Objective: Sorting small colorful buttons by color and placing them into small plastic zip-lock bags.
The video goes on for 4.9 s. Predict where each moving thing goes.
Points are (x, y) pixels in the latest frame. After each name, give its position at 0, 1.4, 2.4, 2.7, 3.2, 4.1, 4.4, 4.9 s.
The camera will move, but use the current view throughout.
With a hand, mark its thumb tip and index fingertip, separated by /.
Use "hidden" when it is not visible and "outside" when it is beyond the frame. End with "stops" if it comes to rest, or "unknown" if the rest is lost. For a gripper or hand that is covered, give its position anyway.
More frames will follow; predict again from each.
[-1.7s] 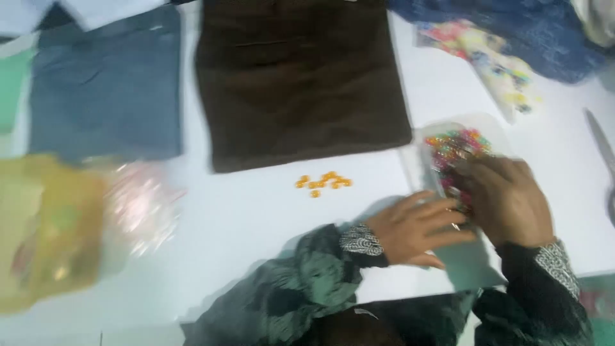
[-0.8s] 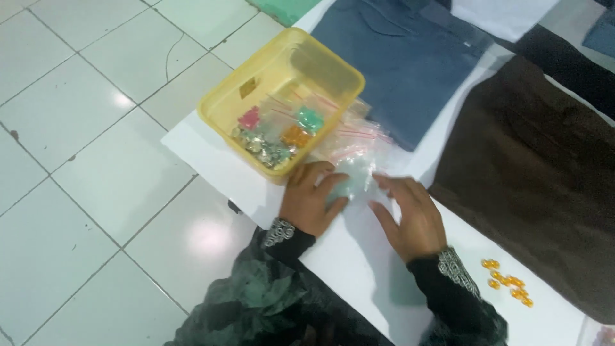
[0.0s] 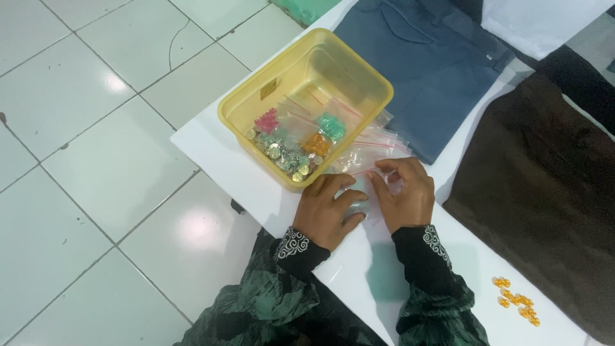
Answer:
small clear zip-lock bag: (363, 190) (539, 259) (519, 268) (503, 259) (498, 267) (508, 274) (506, 283) (504, 284)
first bunch of orange buttons: (516, 301) (516, 301) (516, 301) (516, 301) (516, 301) (516, 301) (503, 293) (544, 304)
left hand: (362, 211)/(362, 196) (543, 265)/(535, 261) (507, 270)/(534, 261) (509, 267)/(522, 255) (520, 272)/(517, 267) (528, 296)/(522, 282) (531, 309)/(525, 293) (524, 306)/(518, 292)
right hand: (370, 172)/(376, 167) (552, 273)/(574, 267) (545, 292)/(540, 284) (512, 278)/(527, 281) (494, 280)/(509, 272) (549, 331)/(554, 312) (541, 320)/(536, 311) (563, 310)/(572, 305)

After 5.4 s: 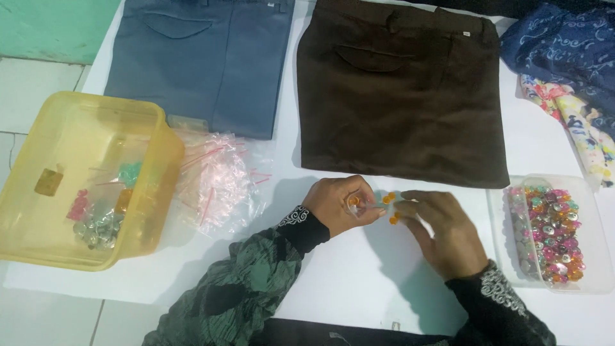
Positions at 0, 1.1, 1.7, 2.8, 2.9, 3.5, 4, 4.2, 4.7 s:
small clear zip-lock bag: (357, 203) (357, 203) (358, 206) (359, 201) (360, 202) (358, 201) (361, 203) (371, 212) (389, 185)
first bunch of orange buttons: (388, 204) (385, 206) hidden (364, 201) (366, 203) (369, 204) (377, 199) (410, 182) (476, 149)
left hand: (380, 214)/(367, 203) (379, 213)/(368, 204) (377, 210)/(363, 201) (382, 210)/(368, 202) (382, 210)/(369, 203) (381, 211)/(371, 202) (386, 218)/(373, 205) (403, 212)/(393, 206) (391, 211)/(387, 196)
right hand: (405, 214)/(400, 206) (407, 215)/(400, 210) (368, 203)/(359, 205) (381, 195)/(374, 194) (381, 198)/(374, 196) (403, 222)/(396, 219) (366, 217)/(367, 205) (370, 208)/(373, 207) (406, 176)/(411, 161)

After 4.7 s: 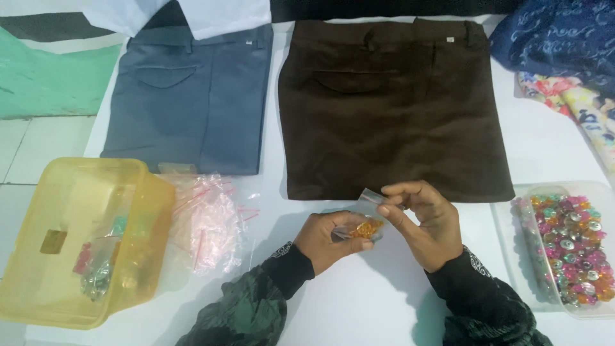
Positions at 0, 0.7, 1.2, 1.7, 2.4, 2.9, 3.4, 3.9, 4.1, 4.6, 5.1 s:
small clear zip-lock bag: (365, 217) (357, 220) (354, 224) (365, 206) (315, 230) (45, 232) hidden hidden hidden hidden hidden
first bunch of orange buttons: (364, 230) (356, 227) (353, 234) (370, 232) (317, 254) (61, 251) hidden hidden hidden hidden hidden
left hand: (370, 245)/(368, 228) (356, 212)/(354, 208) (353, 214)/(352, 211) (364, 230)/(361, 213) (304, 258)/(308, 219) (56, 234)/(16, 198) (131, 225)/(126, 190) (197, 266)/(183, 216) (454, 299)/(473, 253) (534, 217)/(536, 215) (573, 245)/(561, 238)
right hand: (380, 208)/(385, 191) (370, 213)/(371, 211) (369, 216)/(369, 217) (377, 211)/(377, 211) (330, 219)/(336, 212) (60, 235)/(15, 199) (113, 224)/(92, 213) (350, 307)/(344, 288) (519, 288)/(527, 260) (590, 256)/(577, 240) outside

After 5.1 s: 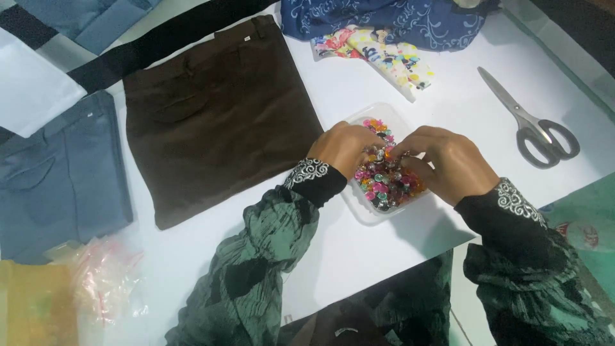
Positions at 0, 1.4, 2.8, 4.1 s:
left hand: (371, 156)/(369, 154) (371, 138)/(381, 132) (363, 146)/(378, 133) (413, 174)/(404, 186)
right hand: (403, 160)/(391, 154) (400, 150)/(392, 143) (424, 125)/(408, 120) (423, 179)/(419, 176)

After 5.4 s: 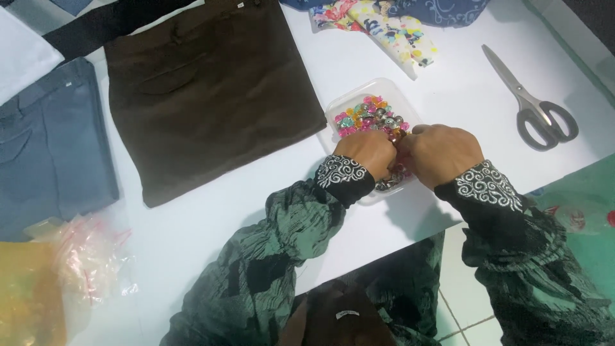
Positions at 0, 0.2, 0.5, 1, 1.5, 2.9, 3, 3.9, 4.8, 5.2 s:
second bunch of orange buttons: hidden hidden hidden hidden (437, 128) hidden hidden hidden (294, 194) (224, 214)
left hand: (388, 174)/(383, 159) (398, 158)/(396, 149) (379, 110)/(390, 102) (376, 149)/(368, 147) (375, 155)/(365, 144) (353, 149)/(354, 156) (360, 150)/(361, 156) (374, 154)/(369, 163) (252, 198)/(251, 192) (224, 218)/(213, 199)
right hand: (407, 162)/(404, 152) (406, 162)/(407, 150) (412, 144)/(404, 134) (409, 140)/(405, 142) (435, 108)/(421, 118) (403, 168)/(402, 167) (405, 164)/(402, 164) (410, 155)/(408, 150) (293, 202)/(282, 192) (234, 214)/(221, 204)

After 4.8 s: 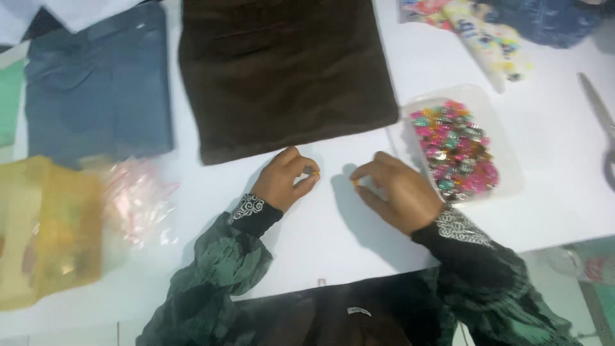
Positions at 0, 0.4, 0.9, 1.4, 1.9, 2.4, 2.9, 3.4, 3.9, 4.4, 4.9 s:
second bunch of orange buttons: (355, 182) (279, 187) (286, 186) (286, 186) (283, 184) (274, 186) (277, 186) (264, 190) (279, 183) (295, 175) (300, 174)
left hand: (314, 176)/(313, 170) (284, 190)/(278, 168) (281, 206)/(278, 161) (283, 204)/(276, 160) (284, 203)/(275, 158) (285, 204)/(276, 158) (286, 206)/(276, 158) (283, 203)/(265, 149) (285, 223)/(263, 142) (287, 195)/(278, 157) (295, 192)/(291, 164)
right hand: (360, 190)/(352, 177) (294, 188)/(284, 175) (299, 187)/(290, 173) (291, 189)/(289, 169) (295, 178)/(287, 165) (288, 177)/(281, 170) (284, 184)/(278, 174) (267, 183)/(259, 177) (263, 202)/(256, 187) (321, 192)/(304, 150) (314, 186)/(298, 159)

